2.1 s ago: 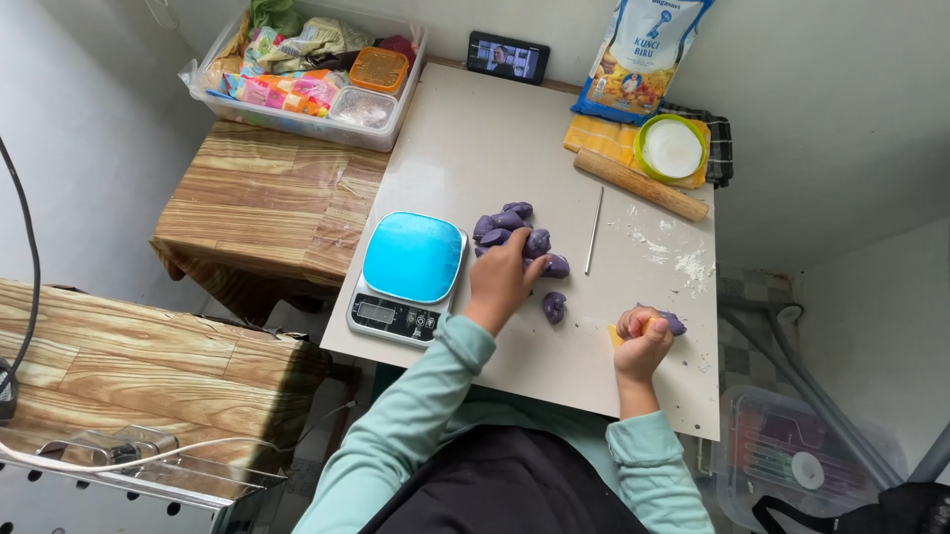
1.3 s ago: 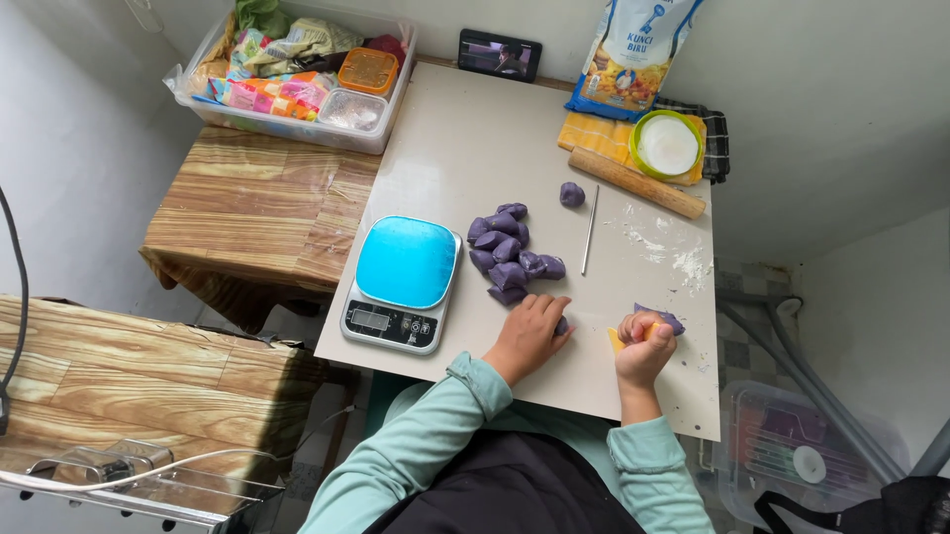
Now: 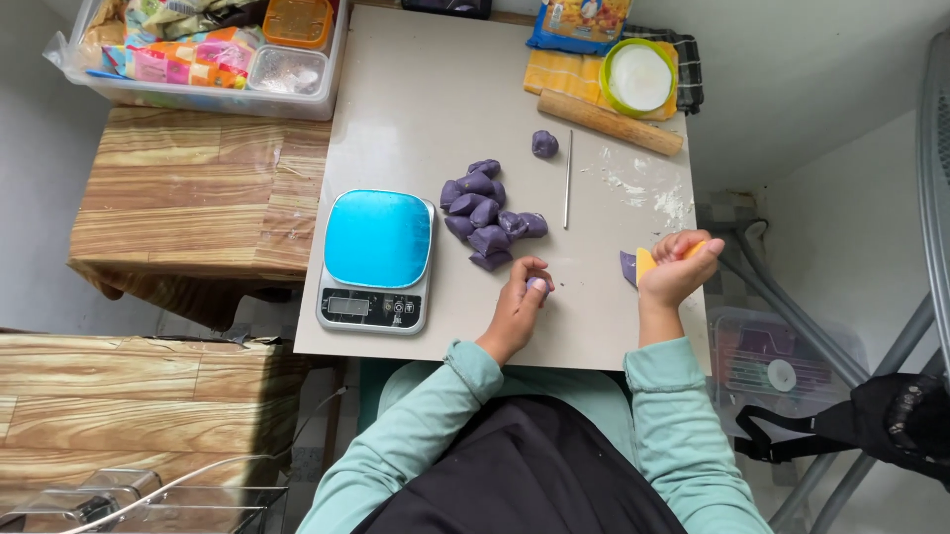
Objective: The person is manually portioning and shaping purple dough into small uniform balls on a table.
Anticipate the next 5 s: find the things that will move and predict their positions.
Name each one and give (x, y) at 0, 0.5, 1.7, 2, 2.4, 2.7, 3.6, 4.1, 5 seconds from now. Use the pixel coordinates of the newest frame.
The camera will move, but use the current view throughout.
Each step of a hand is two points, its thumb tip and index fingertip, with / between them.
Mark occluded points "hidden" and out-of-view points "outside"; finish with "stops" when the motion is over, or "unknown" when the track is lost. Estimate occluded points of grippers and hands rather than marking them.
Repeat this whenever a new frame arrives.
yellow plastic dough scraper: (653, 263) (634, 252) (626, 299) (611, 293) (611, 288) (607, 286) (604, 285) hidden hidden
purple dough piece: (537, 285) (537, 281) (564, 313) (536, 290) (539, 291) (533, 288) (536, 292) (537, 294) (516, 269)
left hand: (539, 280)/(542, 269) (538, 278)/(548, 266) (559, 308)/(564, 303) (543, 293)/(537, 272) (550, 295)/(559, 278) (551, 294)/(548, 283) (536, 281)/(547, 281) (544, 307)/(546, 263) (532, 280)/(510, 247)
right hand: (722, 240)/(678, 255) (696, 224)/(659, 240) (704, 279)/(662, 294) (670, 271)/(632, 288) (659, 272)/(623, 289) (651, 272)/(616, 290) (632, 278)/(605, 296) (626, 278)/(601, 299) (611, 283)/(594, 302)

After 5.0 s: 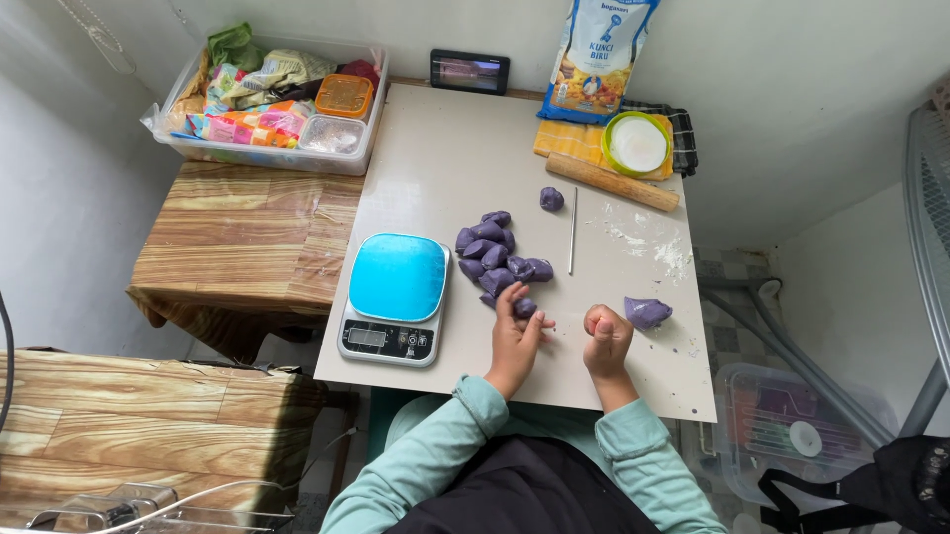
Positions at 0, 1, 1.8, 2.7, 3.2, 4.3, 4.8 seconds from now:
yellow plastic dough scraper: hidden (674, 307) (668, 292) (605, 326) hidden (596, 328) hidden
purple dough piece: (646, 313) (646, 313) (646, 313) (560, 347) hidden (540, 345) (532, 349)
left hand: (536, 314)/(517, 284) (570, 346)/(578, 343) (576, 341)/(582, 340) (567, 351)/(570, 315) (563, 337)/(566, 332) (559, 328)/(551, 323) (545, 324)/(546, 334)
right hand: (608, 317)/(595, 338) (737, 287)/(696, 302) (705, 284)/(671, 301) (660, 309)/(623, 323) (617, 316)/(597, 335) (604, 324)/(591, 342) (605, 323)/(591, 340)

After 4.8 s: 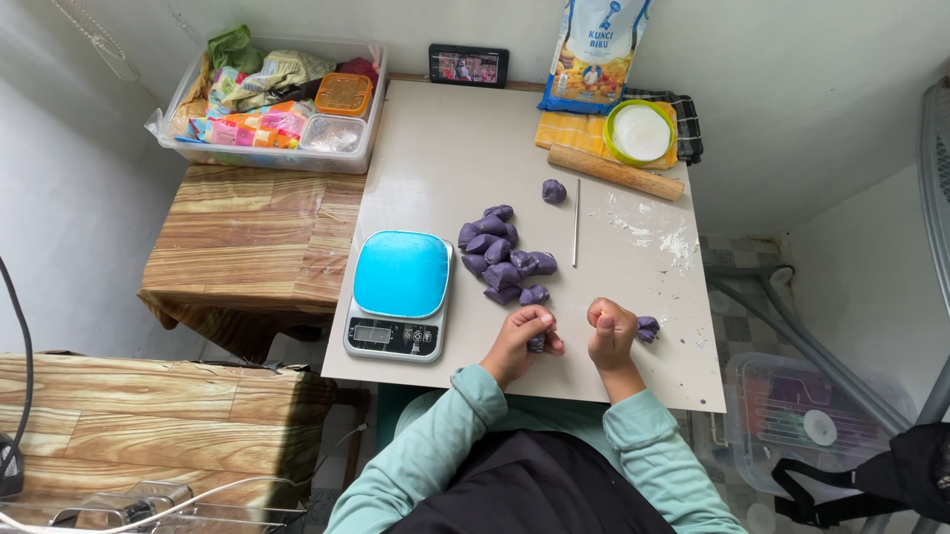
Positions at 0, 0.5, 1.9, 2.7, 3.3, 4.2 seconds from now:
yellow plastic dough scraper: hidden hidden (619, 316) (675, 354) (679, 351) (570, 328)
purple dough piece: (537, 341) hidden (550, 317) (582, 298) stops
purple dough piece: (647, 329) (647, 329) (647, 329) (647, 329) (641, 320) (538, 317)
left hand: (551, 316)/(551, 326) (551, 310)/(542, 353) (568, 325)/(545, 291) (555, 327)/(555, 293) (544, 326)/(551, 307) (546, 331)/(537, 295)
right hand: (610, 313)/(597, 331) (598, 316)/(591, 333) (654, 300)/(622, 317) (745, 359)/(696, 364) (628, 323)/(652, 325) (551, 318)/(541, 304)

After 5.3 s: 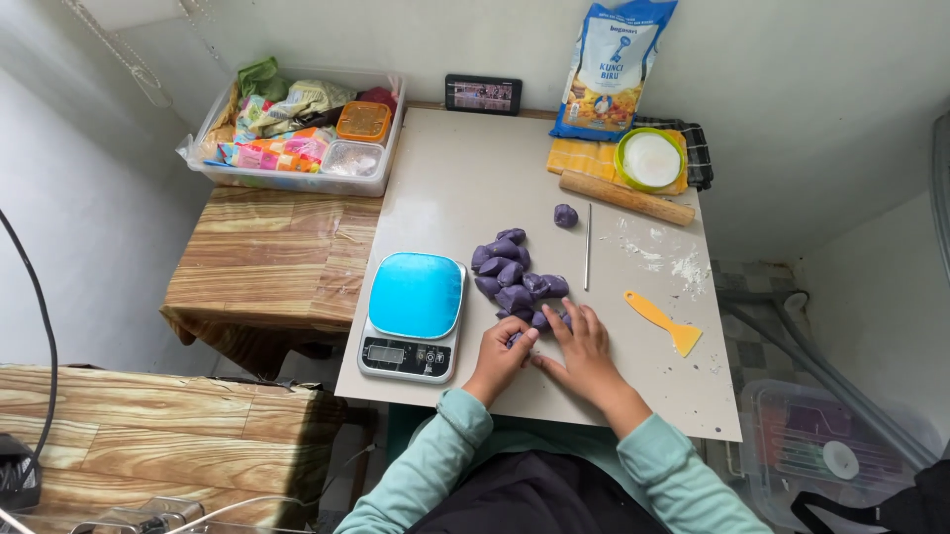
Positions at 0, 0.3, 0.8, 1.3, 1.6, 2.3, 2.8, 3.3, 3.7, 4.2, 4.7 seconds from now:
purple dough piece: (543, 319) (545, 317) hidden hidden hidden (559, 286) stops
purple dough piece: (567, 317) (574, 304) (584, 282) stops
purple dough piece: (515, 337) (516, 340) (513, 353) (491, 335) (489, 332) (484, 326) (512, 320) (535, 329) (535, 334) (510, 323) (516, 327)
pile of purple dough pieces: (511, 273) (511, 273) (504, 271) (504, 265) (527, 233) (533, 246) stops
left hand: (533, 329)/(530, 346) (533, 334)/(532, 338) (507, 325)/(512, 345) (505, 322)/(507, 317) (508, 322)/(511, 347) (482, 318)/(487, 316) (521, 327)/(505, 297) (537, 332)/(532, 325) (550, 343)/(522, 345) (509, 319)/(516, 328) (514, 332)/(521, 329)
right hand: (535, 359)/(546, 307) (535, 331)/(549, 293) (523, 309)/(517, 278) (488, 292)/(484, 265) (511, 266)/(509, 234) (614, 362)/(623, 329) (518, 356)/(529, 319) (531, 337)/(542, 339) (537, 344)/(540, 333) (531, 338)/(528, 318) (535, 333)/(524, 328)

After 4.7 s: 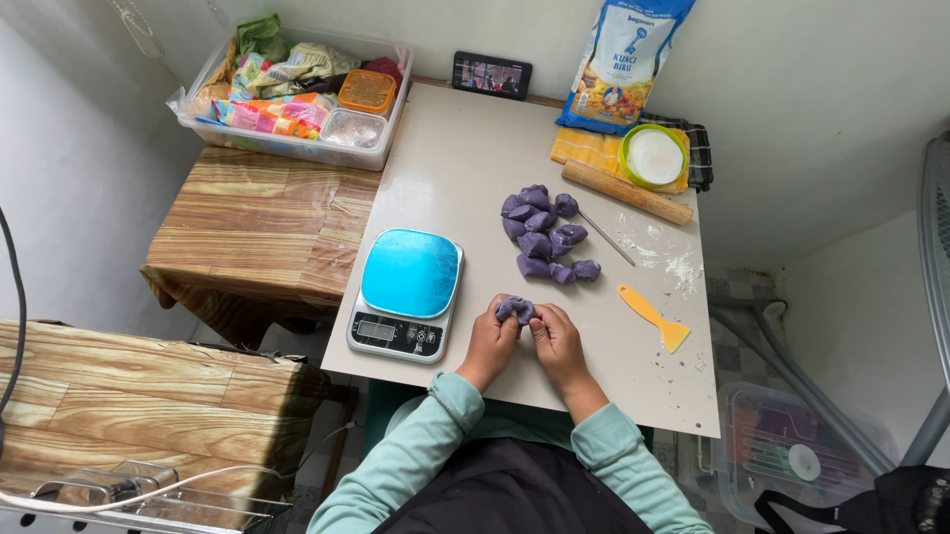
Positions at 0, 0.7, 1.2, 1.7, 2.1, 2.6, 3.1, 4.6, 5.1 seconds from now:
digital kitchen scale with blue top: (407, 294) (407, 294) (407, 294) (407, 294) (407, 294) (407, 294) (407, 294) (316, 231) (228, 226)
purple dough piece: (515, 310) (530, 318) (541, 320) (531, 324) (521, 320) (521, 319) (532, 320) (527, 313) (522, 310)
left hand: (512, 315)/(520, 313) (523, 320)/(526, 313) (541, 337)/(532, 320) (539, 323)/(528, 332) (529, 321)/(525, 321) (523, 315)/(523, 317) (542, 329)/(525, 306) (377, 241)/(315, 167) (279, 224)/(202, 167)
right hand: (534, 318)/(522, 312) (538, 322)/(532, 311) (536, 322)/(539, 314) (542, 335)/(538, 320) (536, 331)/(523, 304) (527, 332)/(530, 290) (536, 321)/(537, 331) (538, 314)/(539, 327) (531, 311)/(534, 324)

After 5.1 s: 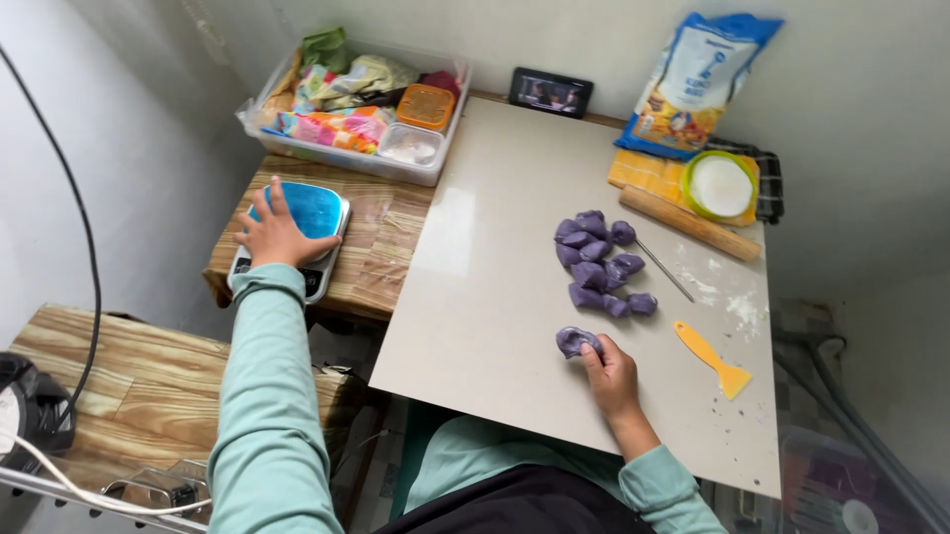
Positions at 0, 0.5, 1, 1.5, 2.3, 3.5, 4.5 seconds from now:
purple dough piece: (577, 343) (571, 339) (578, 347) (566, 332) (579, 358) (571, 343) (546, 328)
left hand: (340, 239)/(271, 180) (345, 237)/(291, 179) (586, 368)/(589, 321) (554, 325)/(564, 323) (593, 367)/(592, 344) (593, 359)/(574, 343) (550, 323)/(554, 315)
right hand: (588, 345)/(589, 358) (583, 342)/(584, 357) (594, 348)/(587, 360) (552, 355)/(575, 331) (609, 337)/(581, 341) (592, 335)/(577, 320) (564, 343)/(564, 320)

